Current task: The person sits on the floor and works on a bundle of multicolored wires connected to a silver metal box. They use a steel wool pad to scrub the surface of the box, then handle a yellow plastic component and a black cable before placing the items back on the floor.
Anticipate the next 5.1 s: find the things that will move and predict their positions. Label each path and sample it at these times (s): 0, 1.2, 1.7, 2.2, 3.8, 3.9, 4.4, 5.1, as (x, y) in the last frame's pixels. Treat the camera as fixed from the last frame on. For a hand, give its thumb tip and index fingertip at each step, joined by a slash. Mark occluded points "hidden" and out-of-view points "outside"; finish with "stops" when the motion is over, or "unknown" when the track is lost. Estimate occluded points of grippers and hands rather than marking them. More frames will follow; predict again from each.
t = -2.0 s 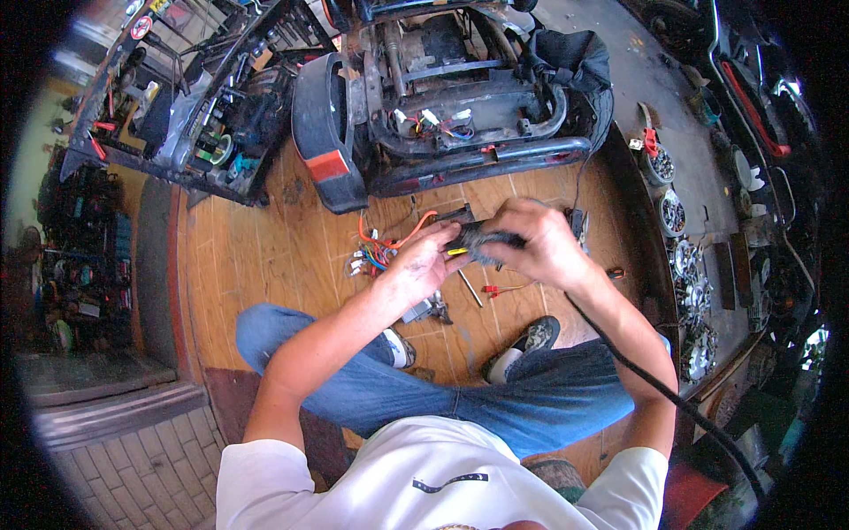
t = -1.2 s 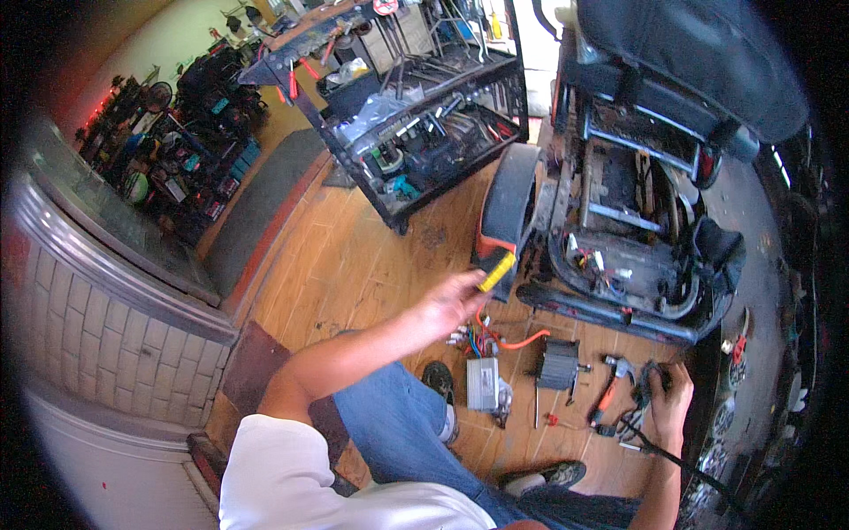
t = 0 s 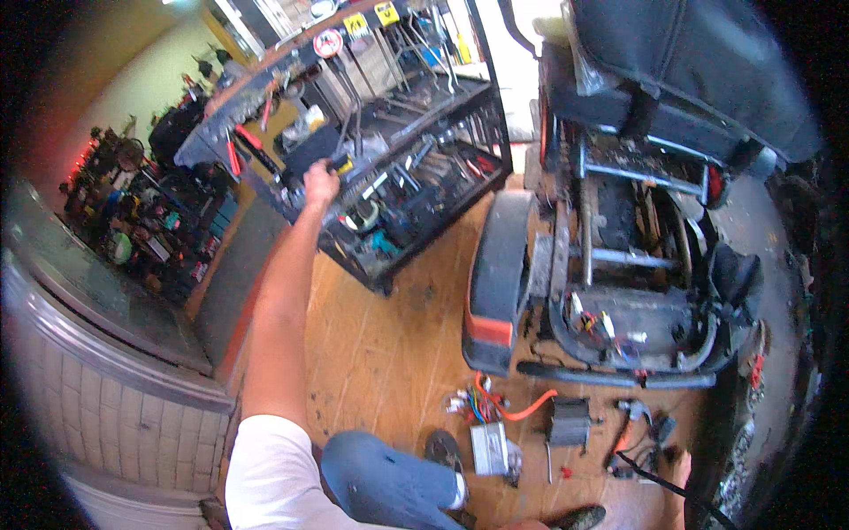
yellow utility knife: (340, 167) (292, 143) hidden hidden hidden hidden (274, 158) (274, 158)
small black box component: (662, 427) (662, 427) (662, 427) (662, 427) (661, 423) (661, 418) (565, 490) (227, 43)
left hand: (332, 171)/(329, 160) (283, 158)/(281, 160) (345, 200)/(340, 169) (488, 480)/(508, 451) (488, 456)/(501, 434) (491, 457)/(503, 438) (547, 491)/(547, 482) (220, 41)/(260, 38)

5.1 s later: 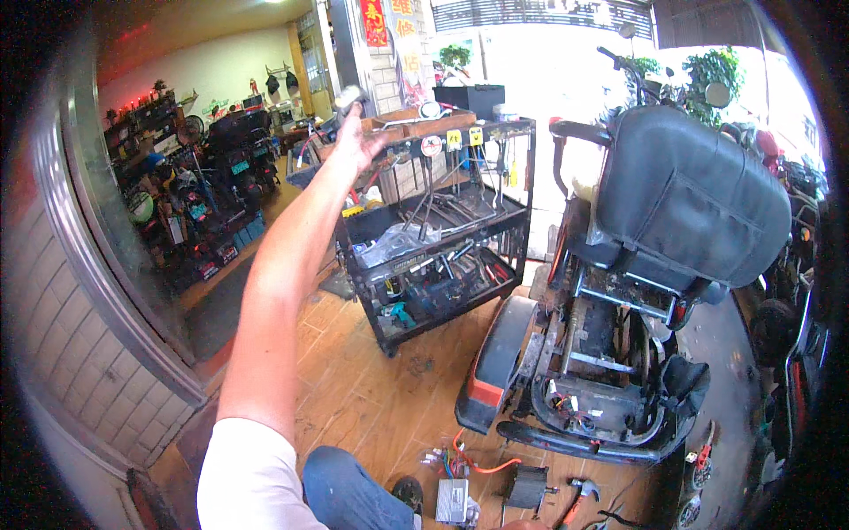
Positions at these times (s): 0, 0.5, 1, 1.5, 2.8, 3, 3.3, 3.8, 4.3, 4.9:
black metal tool cart: (431, 232) (431, 232) (431, 232) (431, 232) (431, 232) (431, 232) (431, 232) (431, 232) (421, 236) (413, 245)
left hand: (355, 101)/(380, 113) (444, 446)/(448, 431) (476, 502)/(471, 487) (465, 498)/(459, 473) (465, 504)/(463, 490) (460, 497)/(459, 485) (459, 498)/(461, 489) (464, 529)/(468, 519) (374, 330)/(377, 322) (373, 348)/(373, 338)
right hand: (523, 515)/(535, 494) outside/(561, 517) (569, 527)/(571, 523) outside/(569, 529) (549, 522)/(554, 519) (550, 523)/(554, 520) (563, 526)/(570, 525) (549, 529)/(562, 526) (558, 523)/(562, 527) outside

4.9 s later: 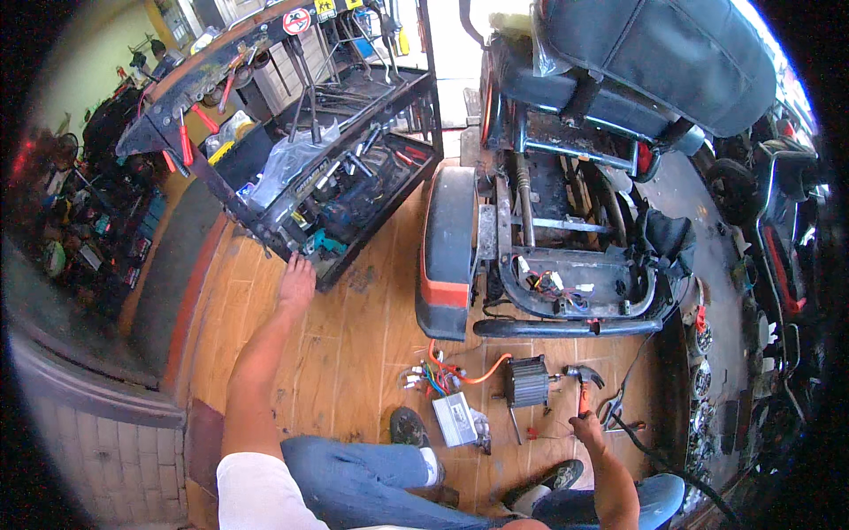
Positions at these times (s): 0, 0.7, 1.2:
orange-handled claw hammer: (584, 395) (584, 413) (585, 411)
left hand: (309, 279)/(307, 268) (257, 348)/(262, 326) (219, 362)/(226, 337)
right hand: (572, 419)/(578, 420) (570, 447)/(580, 446) (576, 437)/(586, 436)

